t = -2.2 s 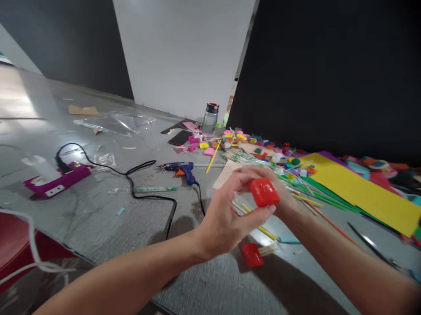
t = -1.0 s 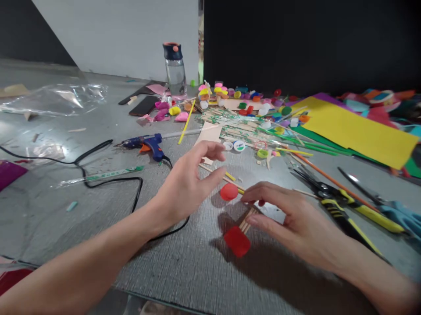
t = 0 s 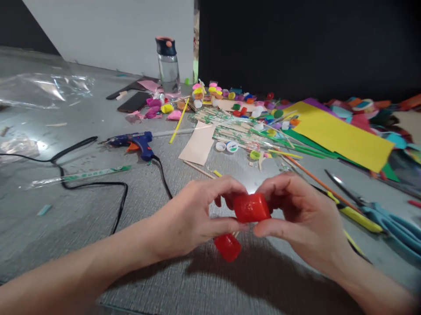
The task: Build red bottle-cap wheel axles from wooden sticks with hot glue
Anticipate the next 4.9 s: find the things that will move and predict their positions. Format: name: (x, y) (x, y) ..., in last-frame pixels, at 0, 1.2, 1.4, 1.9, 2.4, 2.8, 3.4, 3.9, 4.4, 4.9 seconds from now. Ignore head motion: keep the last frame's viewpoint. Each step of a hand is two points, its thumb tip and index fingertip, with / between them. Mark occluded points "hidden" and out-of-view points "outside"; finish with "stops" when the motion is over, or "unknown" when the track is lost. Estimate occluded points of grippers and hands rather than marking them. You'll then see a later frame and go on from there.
red bottle-cap wheel: (251, 208) (278, 218) (277, 217) (271, 218) (269, 219) (267, 220) (264, 218) stops
red bottle-cap wheel with wooden stick axle: (228, 245) (242, 220) (242, 220) (245, 216) (248, 215) (248, 218) (247, 216) (246, 216) (245, 215) (225, 214)
left hand: (250, 229)/(249, 201) (237, 227)/(233, 222) (239, 221)/(235, 222) (241, 218)/(240, 221) (245, 215)/(242, 222) (240, 220)/(239, 224) (239, 218)/(239, 225) (242, 218)/(241, 223) (241, 215)/(241, 223) (215, 213)/(212, 212)
right hand: (249, 226)/(260, 200) (274, 221)/(269, 219) (273, 223)/(267, 222) (270, 221)/(262, 212) (272, 223)/(263, 215) (266, 223)/(261, 215) (263, 220)/(259, 214) (263, 231)/(259, 214) (262, 229)/(257, 215) (256, 218)/(252, 209)

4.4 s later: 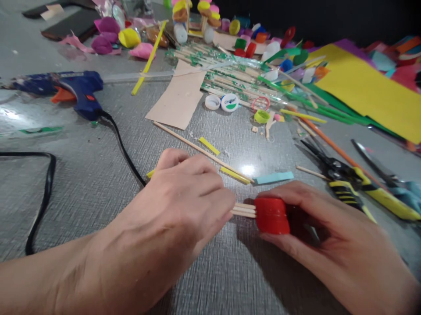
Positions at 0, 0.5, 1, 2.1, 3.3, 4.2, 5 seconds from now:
red bottle-cap wheel: (272, 215) (270, 214) (268, 209) (272, 209) stops
red bottle-cap wheel with wooden stick axle: (238, 209) (207, 205) hidden (215, 201) (217, 200) (220, 197) (220, 197)
left hand: (232, 207)/(231, 217) (191, 203)/(188, 202) unknown
right hand: (261, 225)/(256, 205) (255, 211)/(249, 194) (259, 210)/(253, 197) (260, 218)/(261, 210) (264, 218)/(262, 205) stops

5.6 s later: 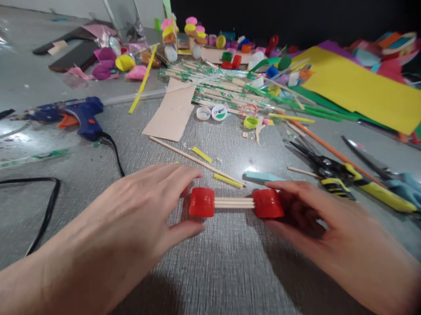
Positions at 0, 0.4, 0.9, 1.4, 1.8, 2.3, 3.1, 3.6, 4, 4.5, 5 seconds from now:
red bottle-cap wheel: (268, 204) (269, 204) (267, 201) (267, 203) (267, 203) (267, 204) (263, 200) (263, 200) (263, 200) (263, 200) (260, 196)
long wooden stick: (197, 161) (197, 161) (197, 161) (197, 161) (197, 161) (197, 161) (197, 161) (197, 161) (207, 170) (203, 140) (190, 142)
light blue strip: (263, 178) (264, 178) (264, 178) (264, 178) (264, 178) (264, 178) (264, 178) (264, 178) (263, 177) (258, 145) (263, 146)
left hand: (205, 216)/(196, 203) (205, 212)/(203, 207) (203, 215)/(193, 211) (210, 203)/(204, 206) (210, 206)/(204, 209) (212, 205)/(205, 211) (203, 216)/(211, 178) (167, 145)/(186, 157) (192, 170)/(198, 156) (199, 141)/(195, 139) (199, 213)/(197, 188)
right hand: (264, 217)/(263, 199) (266, 212)/(264, 204) (263, 211)/(265, 204) (263, 212)/(262, 202) (263, 209)/(260, 200) (266, 213)/(262, 204) (272, 215)/(264, 185) (328, 172)/(304, 179) (276, 186)/(268, 179) (270, 142)/(265, 142) (265, 203)/(258, 182)

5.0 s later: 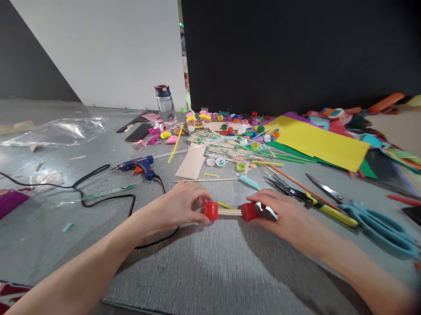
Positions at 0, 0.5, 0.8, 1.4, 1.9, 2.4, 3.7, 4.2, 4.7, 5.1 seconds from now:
red bottle-cap wheel: (249, 212) (252, 210) (255, 209) (259, 209) (257, 212) stops
left hand: (212, 220)/(211, 206) (214, 218)/(216, 201) (215, 213)/(217, 203) (217, 212)/(220, 205) (220, 214)/(221, 209) (219, 215)/(219, 210) (219, 212)/(220, 207) (219, 213)/(219, 207) (215, 218)/(215, 194) (215, 211)/(218, 203)
right hand: (253, 217)/(247, 203) (256, 217)/(252, 200) (255, 214)/(253, 207) (261, 214)/(258, 209) (257, 217)/(256, 211) (257, 216)/(255, 211) (258, 216)/(256, 210) (257, 216)/(255, 211) (258, 216)/(255, 197) (259, 215)/(254, 206)

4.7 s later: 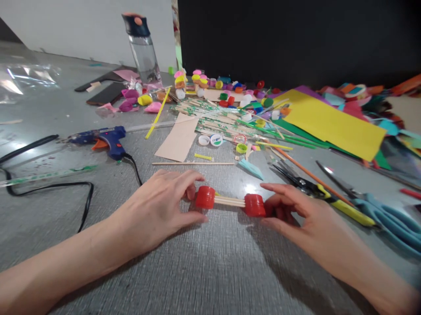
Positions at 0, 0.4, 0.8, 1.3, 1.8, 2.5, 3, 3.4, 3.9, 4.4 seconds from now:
red bottle-cap wheel: (255, 206) (256, 205) (261, 192) (258, 186) (258, 188) stops
red bottle-cap wheel with wooden stick axle: (214, 199) (217, 199) (221, 188) (221, 179) (220, 184) stops
left hand: (203, 215)/(205, 183) (205, 206)/(209, 195) (209, 195)/(214, 183) (213, 185)/(215, 173) (212, 189)/(215, 183) (208, 190)/(213, 172) (208, 188)/(214, 177) (208, 188)/(214, 179) (210, 189)/(216, 182) (206, 190)/(211, 178)
right hand: (260, 214)/(257, 190) (261, 213)/(255, 200) (261, 200)/(256, 190) (257, 192)/(254, 182) (258, 194)/(254, 187) (260, 194)/(254, 182) (260, 195)/(252, 188) (260, 195)/(252, 189) (258, 195)/(253, 190) (258, 195)/(252, 179)

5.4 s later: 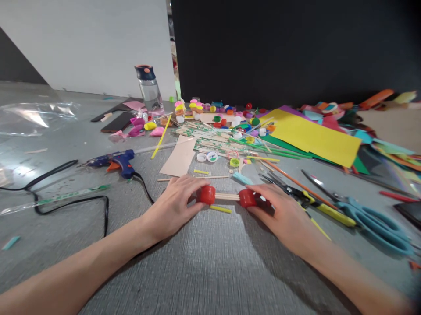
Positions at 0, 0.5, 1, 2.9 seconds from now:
red bottle-cap wheel: (247, 198) (268, 201) (260, 200) (197, 210)
red bottle-cap wheel with wooden stick axle: (215, 195) (219, 197) (216, 197) (180, 210)
left hand: (207, 201)/(213, 187) (202, 201)/(218, 184) (201, 201)/(211, 188) (213, 248)/(203, 188)
right hand: (249, 203)/(245, 192) (273, 210)/(274, 184) (262, 210)/(260, 191) (186, 216)/(185, 194)

